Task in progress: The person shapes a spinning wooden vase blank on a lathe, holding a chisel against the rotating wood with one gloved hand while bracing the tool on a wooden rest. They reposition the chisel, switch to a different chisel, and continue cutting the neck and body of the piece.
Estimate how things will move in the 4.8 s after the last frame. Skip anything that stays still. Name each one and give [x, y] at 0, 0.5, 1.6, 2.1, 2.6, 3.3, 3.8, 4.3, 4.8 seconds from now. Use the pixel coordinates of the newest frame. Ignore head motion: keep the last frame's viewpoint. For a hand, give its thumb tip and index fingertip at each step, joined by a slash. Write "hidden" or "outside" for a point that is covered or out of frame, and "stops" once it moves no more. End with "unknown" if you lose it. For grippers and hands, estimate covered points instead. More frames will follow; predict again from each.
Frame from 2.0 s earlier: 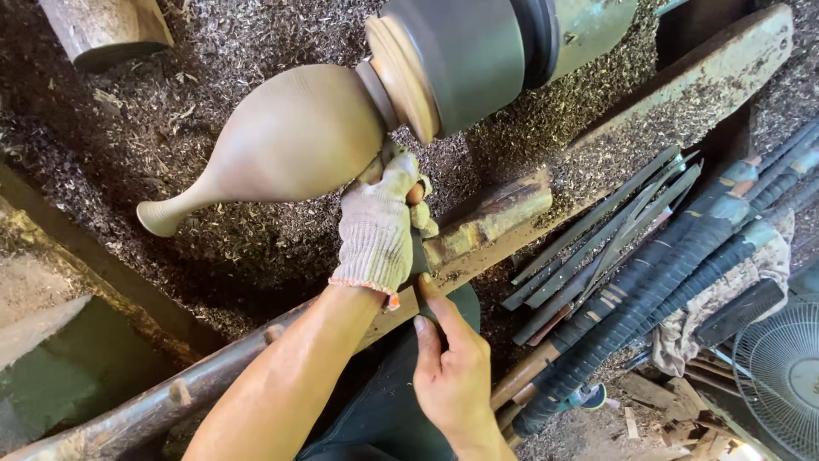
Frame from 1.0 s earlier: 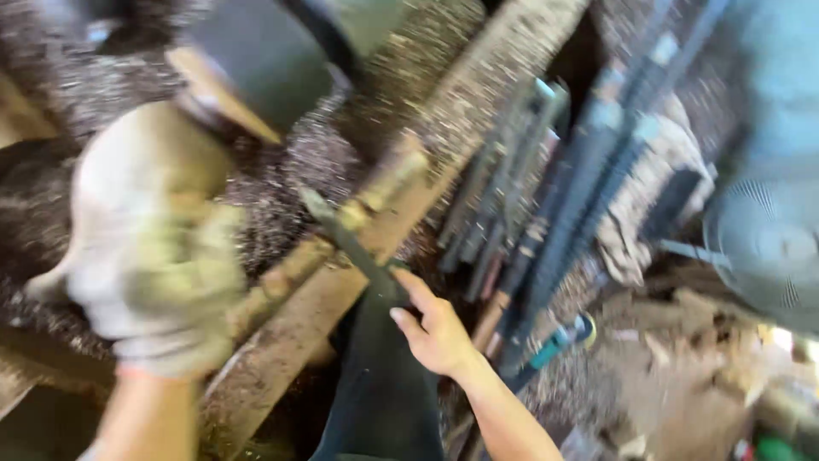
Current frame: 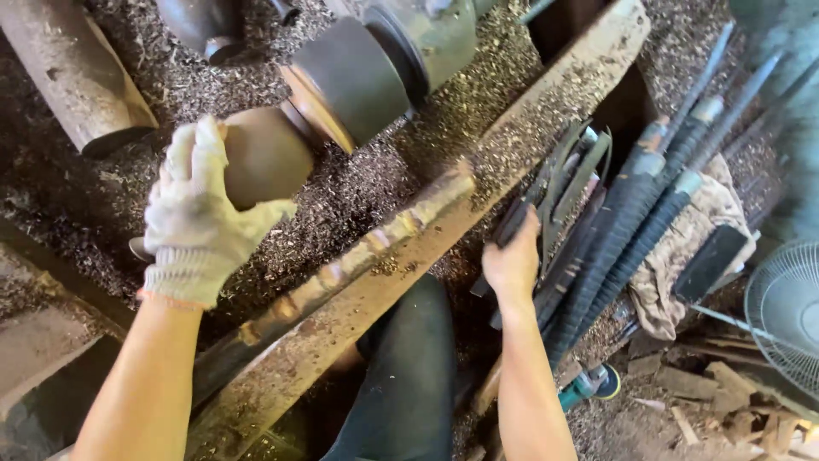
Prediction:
square-tipped flat steel chisel: [518, 215] [429, 259] [372, 219] [371, 221] [371, 232] [361, 235] [366, 235] [367, 231] [370, 222]
notched wooden tool rest pole: [250, 336] [234, 342] [245, 333] stops
left hand: [290, 202]/[203, 115] [362, 252]/[338, 229] [332, 164]/[344, 173] [335, 165]/[350, 177] [337, 169]/[345, 178] [326, 171]/[332, 185] [331, 169]/[339, 178] stops
right hand: [497, 244]/[536, 209] [439, 325]/[445, 281] [399, 261]/[396, 229] [397, 266]/[395, 234] [391, 284]/[395, 250] [382, 291]/[387, 260] [388, 295]/[397, 261] [390, 286]/[393, 250] [402, 268]/[398, 235]

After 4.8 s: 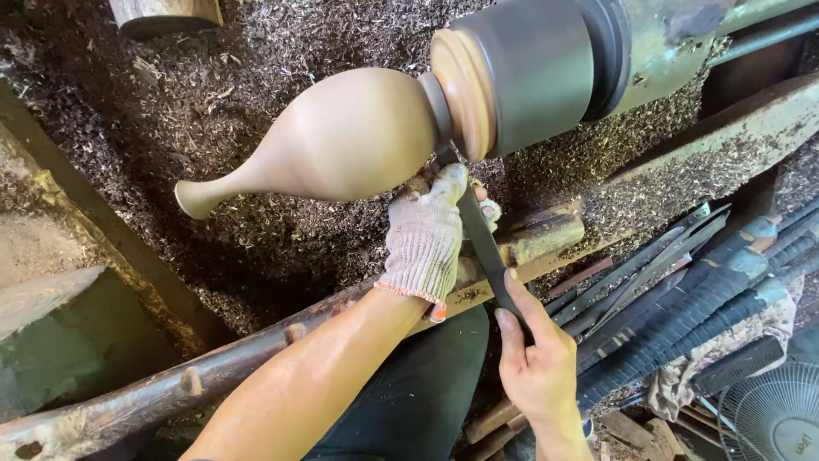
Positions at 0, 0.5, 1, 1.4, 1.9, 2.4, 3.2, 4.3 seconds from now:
square-tipped flat steel chisel: [484, 246] [489, 258] [496, 289] [592, 291] hidden hidden hidden hidden
long chisel with round dark handle: hidden hidden hidden hidden hidden [603, 313] [458, 316] [467, 301]
notched wooden tool rest pole: [294, 336] [294, 336] [294, 336] [294, 336] [294, 336] [176, 352] [281, 331] [281, 331]
left hand: [460, 167]/[467, 182] [458, 178]/[465, 194] [490, 235]/[471, 222] [432, 188]/[407, 68] [381, 203]/[349, 65] [367, 346]/[343, 287] [424, 203]/[429, 192] [423, 173]/[427, 182]
right hand: [501, 311]/[512, 274] [511, 319]/[517, 282] [516, 366]/[527, 330] [542, 330]/[565, 314] [524, 363]/[589, 348] [532, 361]/[547, 341] [485, 413]/[485, 390] [501, 397]/[496, 382]

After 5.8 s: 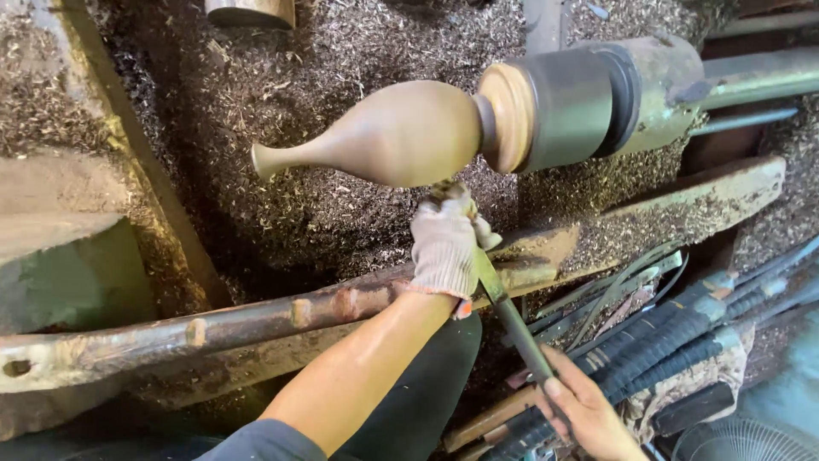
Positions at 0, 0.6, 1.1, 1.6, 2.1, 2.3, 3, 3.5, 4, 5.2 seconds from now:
long chisel with round dark handle: [504, 307] [507, 302] [516, 293] [512, 294] [500, 301] [497, 300] [517, 291] [534, 280] [538, 272] [527, 268]
left hand: [458, 187]/[457, 196] [454, 179]/[459, 191] [468, 171]/[467, 179] [468, 174]/[470, 181] [446, 176]/[448, 188] [444, 178]/[439, 189] [465, 175]/[466, 178] [467, 174]/[473, 181] [471, 163]/[475, 172] [468, 155]/[477, 162]
right hand: [545, 382]/[532, 352] [550, 384]/[545, 345] [558, 371]/[563, 330] [550, 376]/[558, 336] [540, 374]/[539, 336] [537, 374]/[530, 339] [561, 373]/[566, 331] [580, 345]/[578, 306] [582, 345]/[589, 305] [563, 348]/[575, 311]

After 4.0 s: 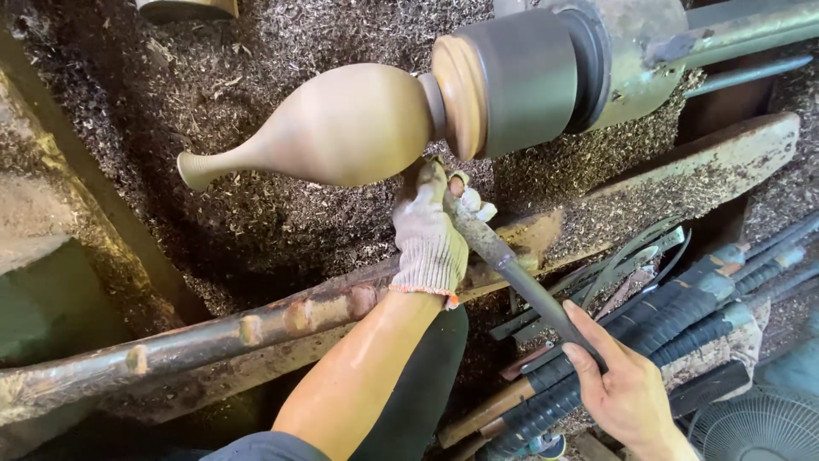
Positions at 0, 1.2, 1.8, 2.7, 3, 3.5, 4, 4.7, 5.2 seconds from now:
long chisel with round dark handle: [514, 273] [503, 268] [505, 270] [505, 269] [506, 269] [513, 270] [511, 270] [506, 274] [492, 280]
left hand: [435, 160]/[440, 169] [432, 151]/[442, 159] [429, 153]/[441, 165] [418, 162]/[424, 170] [424, 162]/[428, 168] [439, 155]/[437, 162] [439, 149]/[449, 162] [441, 153]/[447, 157] [429, 158]/[434, 164]
right hand: [567, 347]/[573, 304] [549, 350]/[559, 310] [550, 342]/[555, 300] [567, 334]/[551, 302] [564, 337]/[556, 298] [574, 351]/[577, 308] [559, 363]/[573, 319] [546, 363]/[560, 323] [538, 358]/[543, 317]

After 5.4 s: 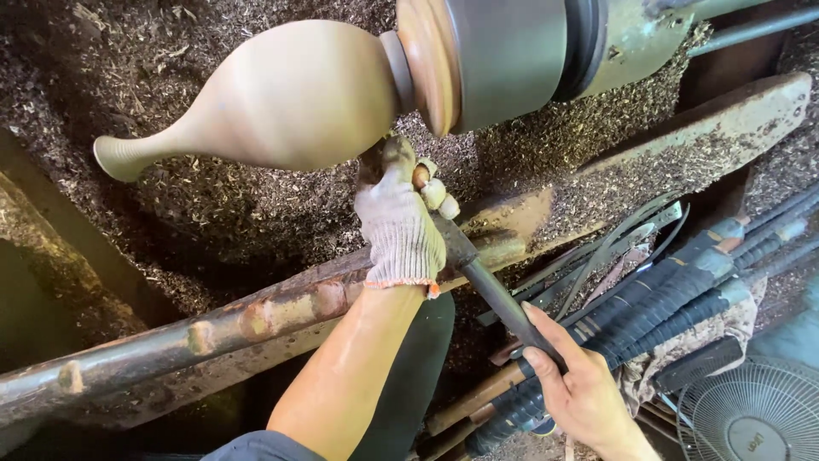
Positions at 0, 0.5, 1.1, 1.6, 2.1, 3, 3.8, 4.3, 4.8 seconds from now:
long chisel with round dark handle: [476, 273] [493, 277] [425, 369] [442, 339] [392, 318] [397, 295] [400, 298] [399, 298] [388, 299]
notched wooden tool rest pole: [201, 337] [201, 337] [201, 337] [93, 386] [145, 334] [182, 310] stops
left hand: [401, 139]/[404, 147] [413, 161]/[421, 172] [405, 137]/[372, 32] [308, 376]/[298, 253] [353, 222]/[346, 199] [404, 148]/[400, 160] [386, 145]/[384, 153] [417, 150]/[415, 166] [395, 146]/[392, 158]
right hand: [529, 353]/[532, 307] [550, 348]/[541, 311] outside/[449, 434] [415, 452]/[421, 421] [379, 441]/[403, 393] [396, 408]/[422, 351] [417, 401]/[429, 347] [388, 408]/[420, 367] [393, 408]/[419, 359]

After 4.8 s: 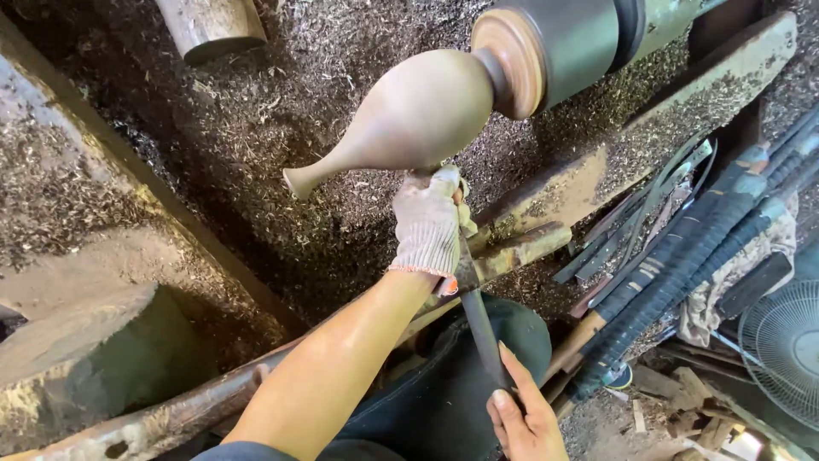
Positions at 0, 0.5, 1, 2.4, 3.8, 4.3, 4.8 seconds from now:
long chisel with round dark handle: [472, 301] [471, 302] [468, 301] [461, 308] [429, 314] stops
left hand: [456, 172]/[455, 183] [439, 173]/[438, 174] [448, 180]/[444, 185] [422, 178]/[421, 181] [427, 183]/[423, 199] [421, 184]/[421, 194] [442, 184]/[438, 196]
right hand: [494, 395]/[502, 349] [509, 388]/[500, 342] [491, 390]/[496, 345] [497, 395]/[491, 348] [442, 424]/[459, 370] [450, 425]/[461, 372] [428, 427]/[449, 378]

